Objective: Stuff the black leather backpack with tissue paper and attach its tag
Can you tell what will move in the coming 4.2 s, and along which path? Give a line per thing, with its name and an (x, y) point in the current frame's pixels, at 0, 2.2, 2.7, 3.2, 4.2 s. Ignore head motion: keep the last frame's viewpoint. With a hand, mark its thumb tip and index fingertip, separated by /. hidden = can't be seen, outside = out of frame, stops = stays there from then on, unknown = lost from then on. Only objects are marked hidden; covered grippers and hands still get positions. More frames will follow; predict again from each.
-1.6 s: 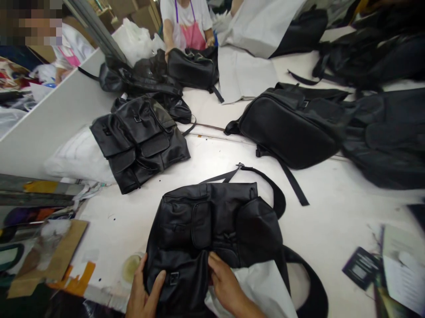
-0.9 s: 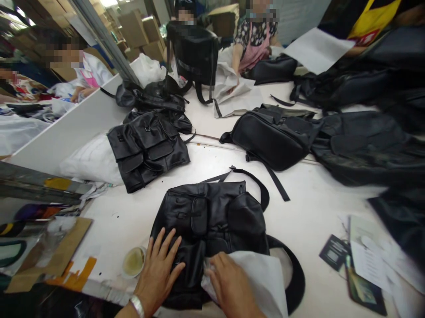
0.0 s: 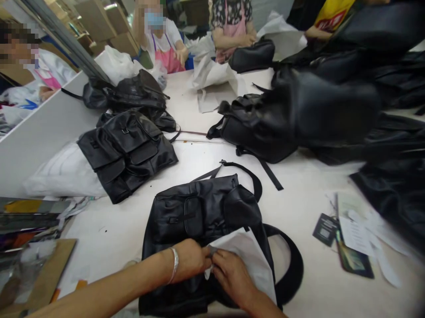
black leather backpack: (203, 238) (199, 230) (202, 238) (201, 236) (200, 232)
white tissue paper sheet: (244, 261) (214, 243) (227, 266) (218, 264) (207, 260)
right hand: (215, 271)/(209, 269) (184, 268)/(174, 273) (214, 256)/(213, 259) (200, 262)/(198, 266) (209, 266)/(201, 265)

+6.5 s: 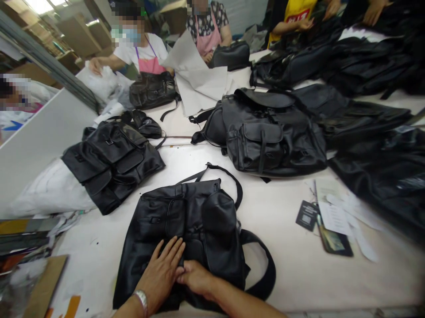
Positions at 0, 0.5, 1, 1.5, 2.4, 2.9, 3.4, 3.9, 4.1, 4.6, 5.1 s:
black leather backpack: (183, 243) (215, 248) (210, 249) (211, 247) (206, 252) (198, 256) (200, 260) (205, 260) (202, 262) stops
left hand: (178, 264)/(187, 245) (209, 292)/(201, 264) (196, 295)/(191, 272) (219, 301)/(214, 266) (216, 303)/(221, 276) (206, 314)/(216, 291) (185, 315)/(194, 288) (184, 313)/(181, 305) outside/(178, 308) (177, 306)/(179, 304) (188, 299)/(186, 296)
right hand: (179, 283)/(179, 281) (243, 258)/(239, 254) unknown

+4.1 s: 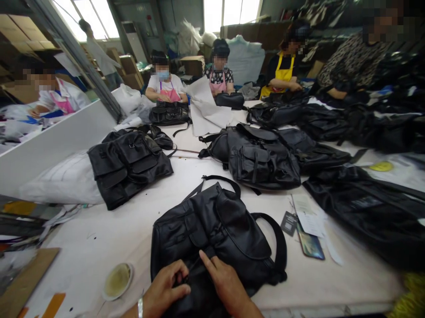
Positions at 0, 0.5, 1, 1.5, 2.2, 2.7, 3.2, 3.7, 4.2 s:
left hand: (189, 288)/(185, 282) (186, 276)/(185, 280) (194, 273)/(189, 276) (189, 288)/(190, 276) (191, 287)/(192, 273) (195, 285)/(191, 272) (193, 273)/(191, 273) (174, 290)/(193, 273) (179, 284)/(194, 277)
right hand: (220, 272)/(201, 252) (212, 275)/(194, 259) (189, 304)/(189, 276) (205, 261)/(201, 271) (206, 262)/(206, 272) (204, 262)/(203, 274) (191, 288)/(179, 279) (193, 288)/(202, 286) (190, 294)/(188, 283)

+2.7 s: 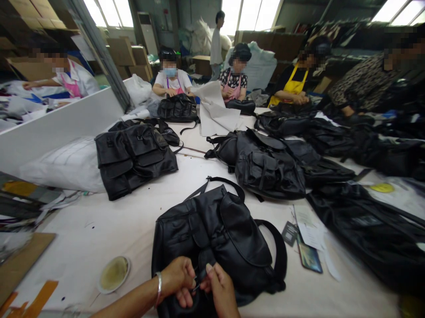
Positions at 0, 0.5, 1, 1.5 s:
left hand: (197, 287)/(193, 273) (198, 274)/(194, 274) (179, 290)/(196, 275) (185, 285)/(200, 279)
right hand: (209, 264)/(205, 277) (197, 290)/(185, 280) (198, 290)/(207, 289) (193, 296)/(192, 285)

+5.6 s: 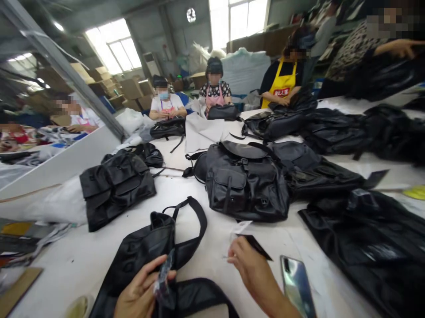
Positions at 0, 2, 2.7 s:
black leather backpack: hidden (162, 252) (174, 238)
black hang tag: (254, 246) (229, 247) hidden
right hand: (234, 256)/(234, 261) (223, 276)/(215, 265) (239, 260)/(233, 253)

